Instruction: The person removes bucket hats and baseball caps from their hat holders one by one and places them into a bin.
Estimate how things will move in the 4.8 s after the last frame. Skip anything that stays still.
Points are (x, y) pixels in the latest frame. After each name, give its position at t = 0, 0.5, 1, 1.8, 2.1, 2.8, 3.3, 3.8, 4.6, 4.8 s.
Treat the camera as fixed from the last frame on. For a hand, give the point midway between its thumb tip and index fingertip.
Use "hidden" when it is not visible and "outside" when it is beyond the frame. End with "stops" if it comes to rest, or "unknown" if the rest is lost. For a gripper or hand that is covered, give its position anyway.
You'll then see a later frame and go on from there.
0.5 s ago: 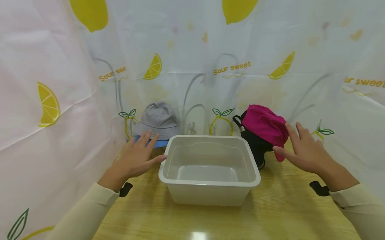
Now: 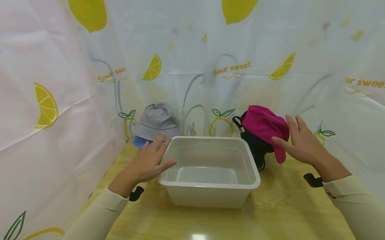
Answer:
magenta baseball cap: (266, 127) (266, 127) (266, 127) (264, 125) (263, 125) (268, 123) (269, 121) (274, 117) (281, 106) (275, 104)
right hand: (277, 126) (276, 118) (269, 115) (265, 116) (266, 117) (276, 118) (276, 109) (282, 101) (287, 85) (281, 82)

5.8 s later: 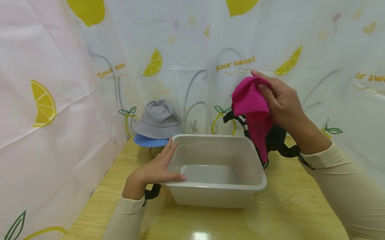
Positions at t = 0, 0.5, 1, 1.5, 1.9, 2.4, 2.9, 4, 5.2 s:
magenta baseball cap: (253, 107) (238, 118) (225, 137) (218, 151) (218, 159) (213, 166) (210, 173) (208, 179) (205, 178)
right hand: (254, 78) (233, 93) (215, 115) (205, 133) (201, 145) (195, 158) (192, 163) (191, 177) (188, 180)

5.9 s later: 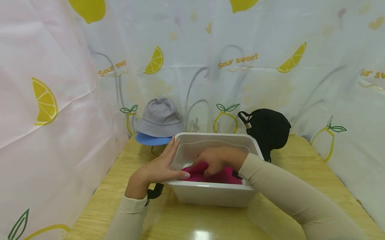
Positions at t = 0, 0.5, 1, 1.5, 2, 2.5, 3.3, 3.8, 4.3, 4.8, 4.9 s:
right hand: (194, 174) (196, 183) (197, 182) (198, 168) (202, 155) (214, 139) (230, 119) (239, 114) (247, 115) (258, 114) (260, 114)

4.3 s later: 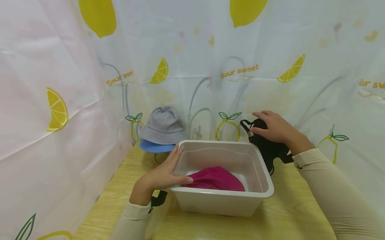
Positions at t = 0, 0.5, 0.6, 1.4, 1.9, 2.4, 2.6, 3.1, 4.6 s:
black baseball cap with white logo: (265, 139) (267, 138) (267, 137) (268, 136) (269, 136) (270, 135) (271, 134) (275, 131) (280, 118)
right hand: (249, 122) (259, 122) (261, 122) (264, 120) (268, 118) (270, 118) (271, 117) (274, 113) (274, 97)

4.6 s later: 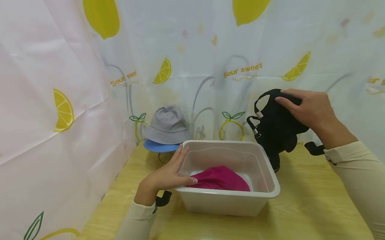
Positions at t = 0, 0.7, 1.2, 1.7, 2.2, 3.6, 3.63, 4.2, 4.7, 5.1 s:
black baseball cap with white logo: (284, 117) (276, 115) (272, 114) (268, 116) (258, 128) (238, 153) (238, 154) (233, 166) (228, 169) (228, 170)
right hand: (278, 95) (272, 92) (267, 91) (261, 91) (249, 101) (224, 130) (224, 132) (218, 146) (211, 153) (210, 154)

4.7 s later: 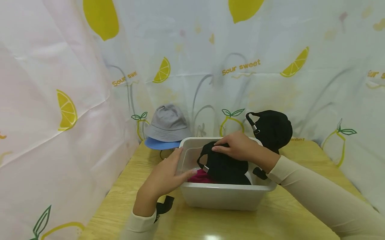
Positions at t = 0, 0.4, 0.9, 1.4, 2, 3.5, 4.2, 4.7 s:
black baseball cap with white logo: (226, 165) (225, 166) (224, 167) (221, 168) (218, 171) (208, 173) (209, 174) (214, 176)
left hand: (187, 159) (191, 163) (193, 163) (191, 163) (193, 163) stops
right hand: (210, 150) (208, 151) (210, 157) (222, 163) (208, 169) (204, 186) (201, 186) (200, 184)

